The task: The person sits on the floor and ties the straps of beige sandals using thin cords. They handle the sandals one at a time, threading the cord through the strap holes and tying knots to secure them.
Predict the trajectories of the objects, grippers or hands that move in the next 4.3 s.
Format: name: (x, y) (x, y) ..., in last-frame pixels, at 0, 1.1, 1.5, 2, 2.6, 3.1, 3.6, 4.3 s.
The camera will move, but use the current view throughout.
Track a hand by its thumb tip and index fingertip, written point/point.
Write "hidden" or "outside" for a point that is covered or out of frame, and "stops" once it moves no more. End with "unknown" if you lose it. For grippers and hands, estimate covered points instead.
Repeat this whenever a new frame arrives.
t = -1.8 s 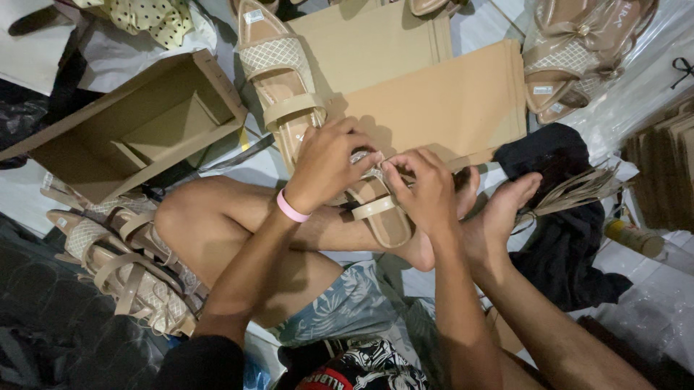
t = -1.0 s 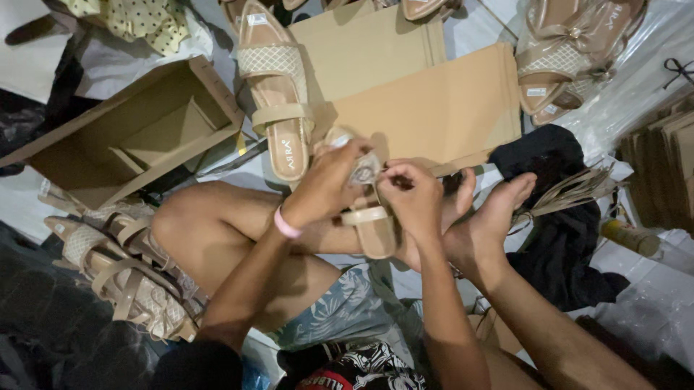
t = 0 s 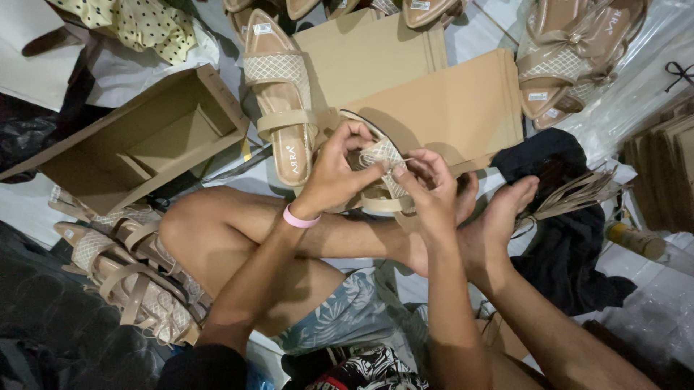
left hand: (386, 164)/(370, 139) (379, 147)/(377, 136) (389, 159)/(372, 140) (391, 164)/(372, 140) (389, 159)/(371, 140) (385, 161)/(392, 142) (383, 169)/(389, 152) (367, 166)/(378, 161)
right hand: (399, 171)/(409, 156) (410, 168)/(416, 166) (407, 170)/(412, 168) (411, 173)/(409, 172) (412, 167)/(418, 157) (396, 177)/(404, 171) (397, 179)/(404, 175) (397, 186)/(408, 183)

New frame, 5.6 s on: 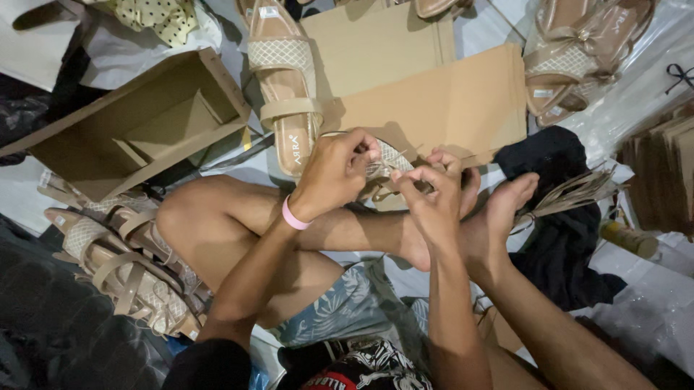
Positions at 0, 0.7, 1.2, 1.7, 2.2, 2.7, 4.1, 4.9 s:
left hand: (369, 154)/(372, 150) (373, 160)/(376, 158) (370, 154)/(374, 151) (373, 141)/(378, 136) (382, 151)/(380, 151) (375, 146)/(375, 146) (404, 140)/(415, 118) (367, 150)/(379, 132)
right hand: (394, 178)/(407, 181) (393, 178)/(403, 174) (394, 179)/(402, 180) (422, 175)/(428, 166) (384, 167)/(389, 154) (387, 166)/(391, 159) (421, 148)/(414, 137) (388, 154)/(391, 140)

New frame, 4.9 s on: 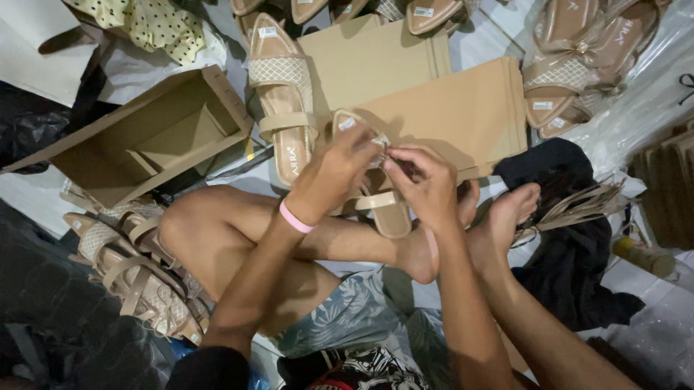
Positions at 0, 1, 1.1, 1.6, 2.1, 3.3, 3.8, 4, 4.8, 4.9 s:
left hand: (367, 162)/(378, 145) (357, 156)/(366, 148) (358, 158)/(364, 149) (358, 156)/(359, 144) (353, 156)/(360, 148) (352, 168)/(355, 164) (348, 169)/(355, 163) (353, 172)/(356, 164) (356, 176)/(364, 146) (361, 185)/(370, 146)
right hand: (389, 166)/(392, 152) (379, 159)/(385, 150) (379, 161)/(385, 151) (377, 159)/(385, 145) (382, 181)/(397, 141) (376, 160)/(376, 153) (374, 160)/(377, 154) (374, 161)/(378, 151) (388, 177)/(392, 169) (388, 174)/(395, 168)

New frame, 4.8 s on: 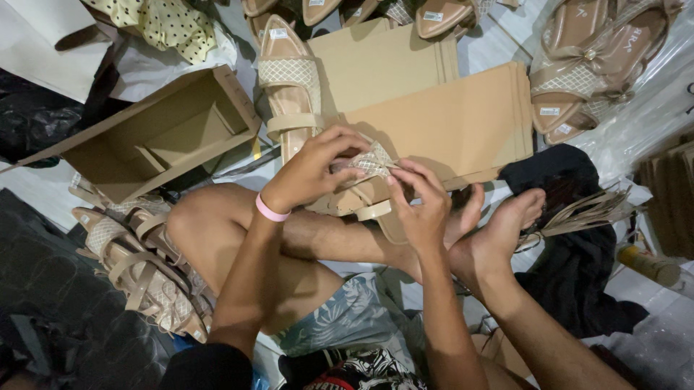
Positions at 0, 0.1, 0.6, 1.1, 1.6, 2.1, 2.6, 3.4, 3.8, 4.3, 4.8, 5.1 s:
left hand: (362, 177)/(370, 148) (367, 187)/(376, 148) (367, 190)/(377, 157) (374, 184)/(374, 153) (371, 176)/(373, 165) (374, 175)/(375, 164) (373, 174)/(375, 164) (368, 168)/(370, 154) (363, 181)/(369, 152) (365, 185)/(373, 149) (365, 192)/(382, 146) (377, 164)/(382, 141)
right hand: (393, 180)/(397, 171) (394, 177)/(400, 170) (394, 176)/(398, 169) (394, 177)/(400, 171) (389, 178)/(395, 172) (391, 179)/(399, 173) (393, 181)/(401, 174) (413, 179)/(409, 168) (405, 185)/(400, 179) (425, 178)/(403, 171) (411, 188)/(402, 182) (417, 188)/(393, 174)

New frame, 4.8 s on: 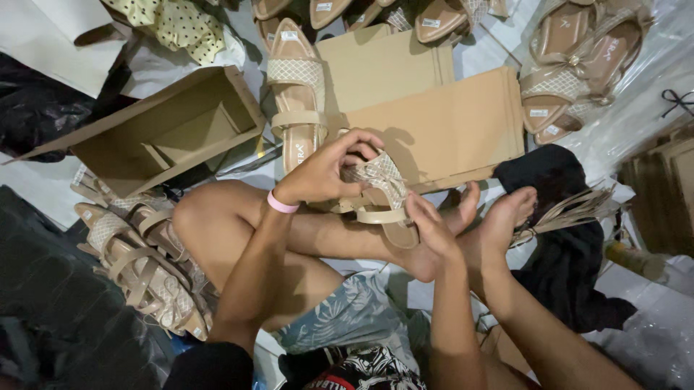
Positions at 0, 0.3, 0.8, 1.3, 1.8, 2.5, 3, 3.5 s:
beige sandal with woven strap: (380, 191) (383, 188) (380, 187) (361, 198) (364, 207) (368, 212) (374, 211) (371, 207)
left hand: (365, 191)/(382, 147) (378, 164)/(383, 143) (379, 146)/(374, 140) (369, 170)/(363, 158) (364, 169)/(354, 168) (369, 178)/(361, 174) (365, 180)/(367, 166) (362, 209)/(362, 157)
right hand: (409, 191)/(399, 185) (415, 189)/(391, 177) (400, 172)/(412, 143) (375, 177)/(382, 172) (377, 194)/(387, 191) (380, 203)/(387, 199) (405, 191)/(393, 184) (390, 195)/(380, 184)

